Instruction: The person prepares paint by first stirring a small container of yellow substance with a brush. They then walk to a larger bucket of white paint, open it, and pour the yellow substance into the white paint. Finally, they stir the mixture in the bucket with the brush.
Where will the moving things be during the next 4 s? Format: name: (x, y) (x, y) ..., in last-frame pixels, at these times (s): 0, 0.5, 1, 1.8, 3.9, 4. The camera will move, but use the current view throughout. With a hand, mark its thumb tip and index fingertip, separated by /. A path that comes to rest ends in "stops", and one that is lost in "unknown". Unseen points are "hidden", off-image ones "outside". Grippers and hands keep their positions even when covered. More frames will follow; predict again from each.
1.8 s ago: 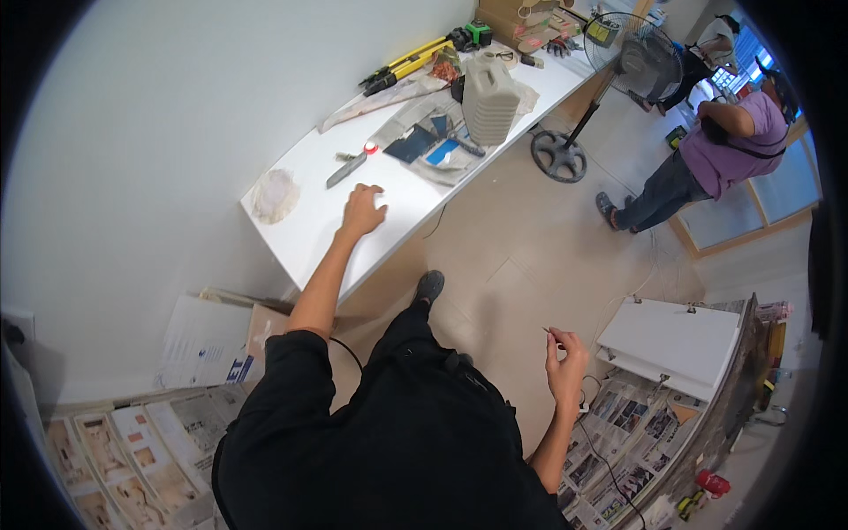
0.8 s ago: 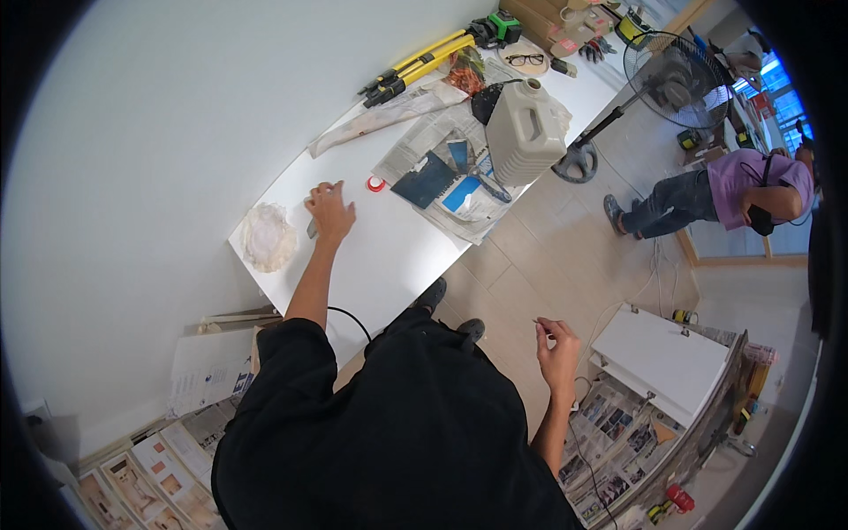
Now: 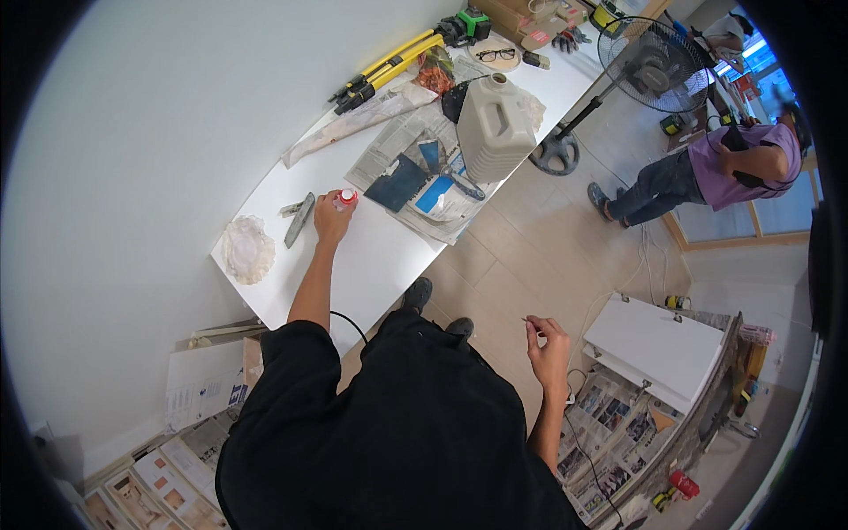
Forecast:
thin purple paintbrush: (539, 329) (570, 307) (607, 335) (598, 325) (688, 357) (688, 350)
small red bottle with white cap: (346, 200) (427, 208) (563, 283) (401, 237) (657, 332) (657, 332)
left hand: (355, 202)/(340, 194) (425, 217)/(412, 193) (528, 290)/(530, 251) (405, 240)/(392, 221) (697, 328)/(696, 330) (699, 320)/(697, 323)
right hand: (530, 323)/(530, 318) (570, 308)/(564, 300) (621, 344)/(611, 333) (611, 333)/(604, 321) (676, 379)/(685, 372) (675, 374)/(683, 367)

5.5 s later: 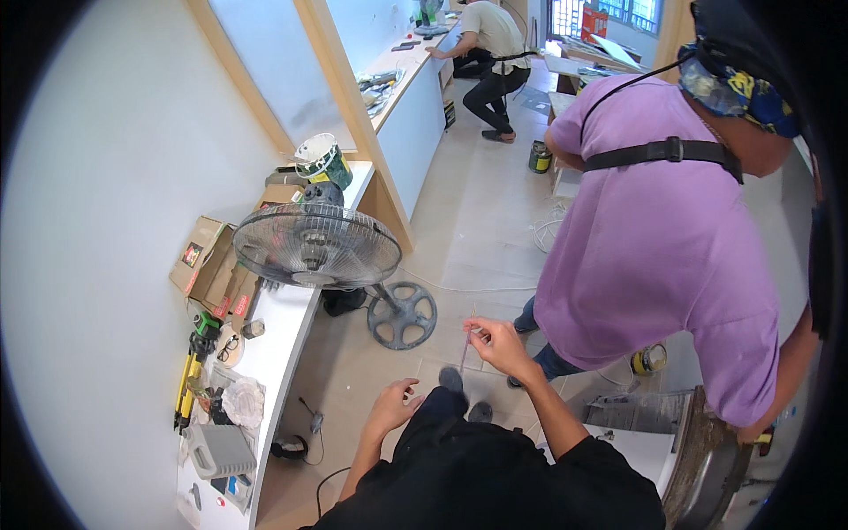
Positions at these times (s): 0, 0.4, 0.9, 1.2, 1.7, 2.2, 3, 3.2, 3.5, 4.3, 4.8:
thin purple paintbrush: (466, 346) (464, 251) (452, 182) (446, 152) (438, 116) (356, 87) (334, 71) (335, 71) (344, 67) (351, 63) (351, 63)
small paint cup with brushes: hidden hidden hidden (319, 118) (319, 118) (319, 118) (328, 115) (339, 92) (346, 81) (347, 69) (346, 68)
left hand: (423, 398)/(416, 382) (460, 318)/(455, 299) (434, 189)/(429, 169) (412, 133)/(402, 126) (409, 99)/(402, 97) (361, 107)/(353, 110) (334, 119)/(324, 122) (348, 99)/(335, 100) (359, 90)/(345, 90) (358, 80)/(346, 79) (357, 79)/(344, 78)
right hand: (474, 330)/(467, 323) (459, 249)/(460, 250) (520, 267)/(523, 268) (490, 207)/(494, 207) (431, 116)/(431, 117) (353, 89)/(352, 89) (335, 70)/(334, 73) (336, 70)/(335, 72) (344, 67)/(343, 68) (354, 64)/(347, 64) (359, 60)/(351, 61)

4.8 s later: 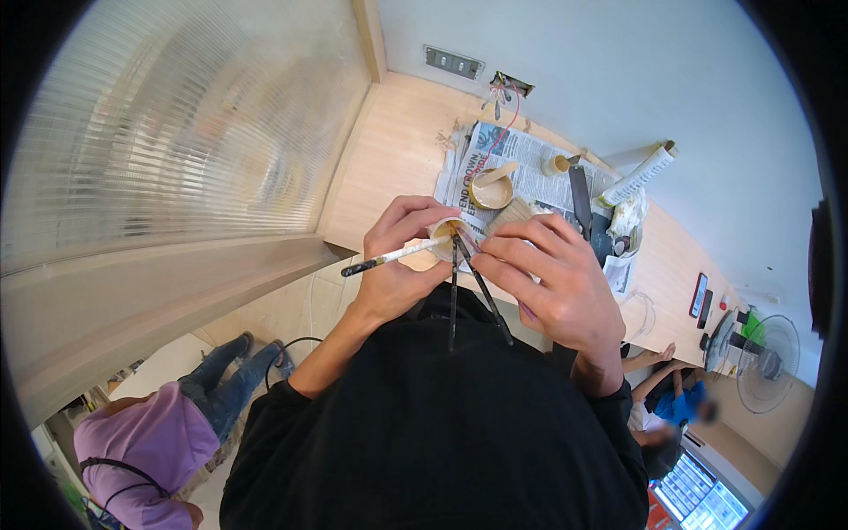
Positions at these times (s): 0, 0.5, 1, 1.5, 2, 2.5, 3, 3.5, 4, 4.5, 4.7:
thin purple paintbrush: (485, 254) (484, 262) (498, 270) (501, 264) (494, 264) (496, 271) (498, 270) (499, 256) (501, 261) (489, 264) (484, 266)
right hand: (505, 287)/(489, 260) (507, 294)/(494, 270) (499, 277)/(501, 258) (497, 272)/(508, 258) (503, 275)/(495, 257) (499, 288)/(496, 269) (503, 284)/(497, 264) (497, 268)/(505, 253) (496, 272)/(502, 254) (502, 293)/(492, 270) (497, 298)/(488, 286)

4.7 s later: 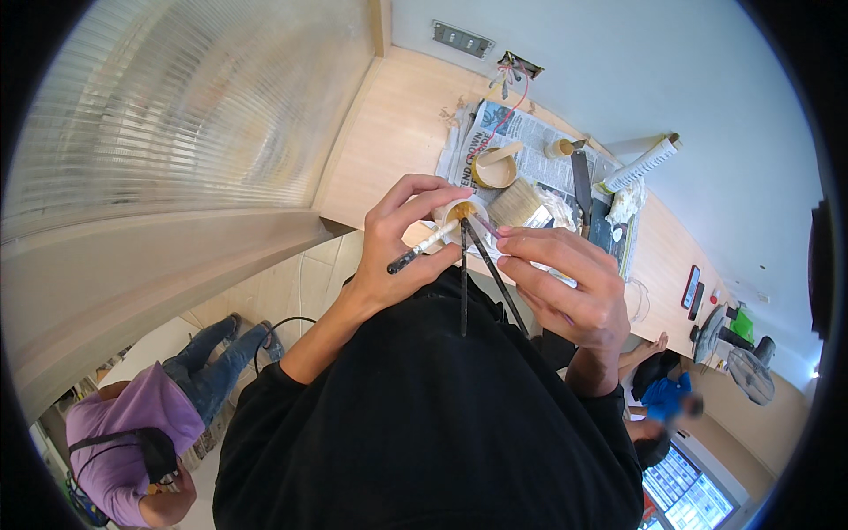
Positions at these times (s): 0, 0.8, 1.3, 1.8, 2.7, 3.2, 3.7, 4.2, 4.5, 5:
small paint cup with brushes: (458, 216) (451, 216) (447, 214) (444, 214) stops
left hand: (451, 241)/(466, 190) (443, 240)/(456, 190) (443, 239)/(454, 189) (441, 237)/(451, 186) stops
right hand: (514, 274)/(509, 261) (508, 266)/(498, 244) (488, 249)/(490, 231) (487, 247)/(499, 230) (500, 259)/(508, 248) (497, 254)/(518, 249) (495, 246)/(517, 246) (486, 252)/(509, 246) (492, 252)/(498, 243) (501, 239)/(495, 232)

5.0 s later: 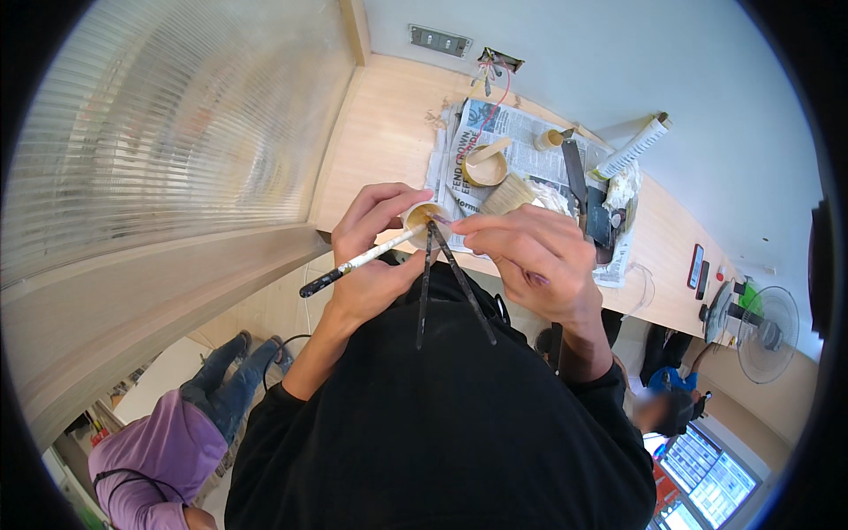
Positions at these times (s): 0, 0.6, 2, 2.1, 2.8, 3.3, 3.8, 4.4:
thin purple paintbrush: (482, 244) (500, 247) (498, 239) (503, 243) (511, 249) (500, 242) (506, 241) (512, 252)
right hand: (487, 240)/(478, 235) (485, 240)/(508, 239) (475, 232)/(488, 226) (479, 233)/(497, 229) (490, 249)/(510, 234) (500, 232)/(487, 227) (486, 235)/(499, 228) (491, 250)/(508, 239)

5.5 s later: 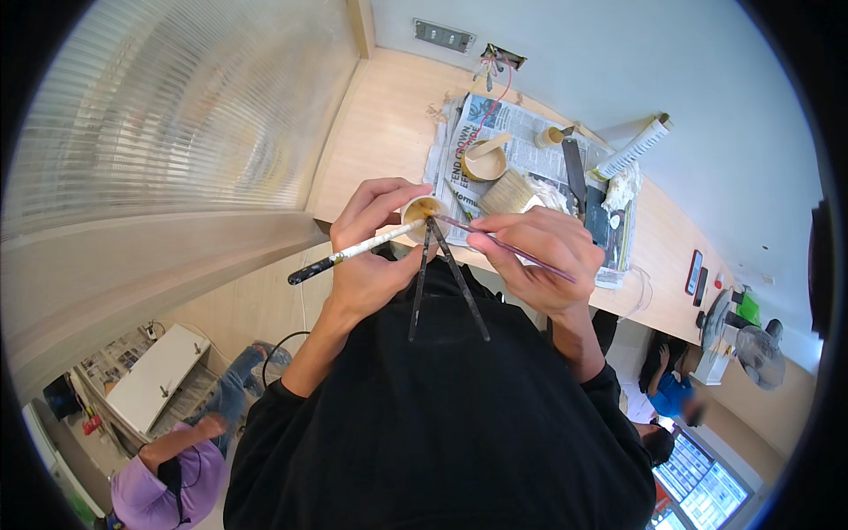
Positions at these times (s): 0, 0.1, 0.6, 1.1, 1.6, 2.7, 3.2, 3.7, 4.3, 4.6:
thin purple paintbrush: (501, 244) (503, 243) (505, 235) (500, 222) (522, 228) (513, 223) (509, 236) (490, 232) (505, 231) (512, 233)
left hand: (430, 237)/(429, 186) (430, 236)/(428, 186) (433, 231)/(429, 180) (437, 230)/(438, 177) (439, 227)/(442, 176) (436, 235)/(445, 185) (430, 236)/(433, 184) (425, 240)/(427, 187) (429, 233)/(431, 181) (432, 230)/(435, 178)
right hand: (468, 238)/(496, 230) (472, 237)/(501, 231) (490, 231)/(505, 229) (477, 214)/(496, 214) (492, 222)/(533, 221) (482, 216)/(508, 208) (496, 227)/(512, 226) (463, 225)/(482, 218) (490, 220)/(501, 220) (492, 223)/(511, 221)

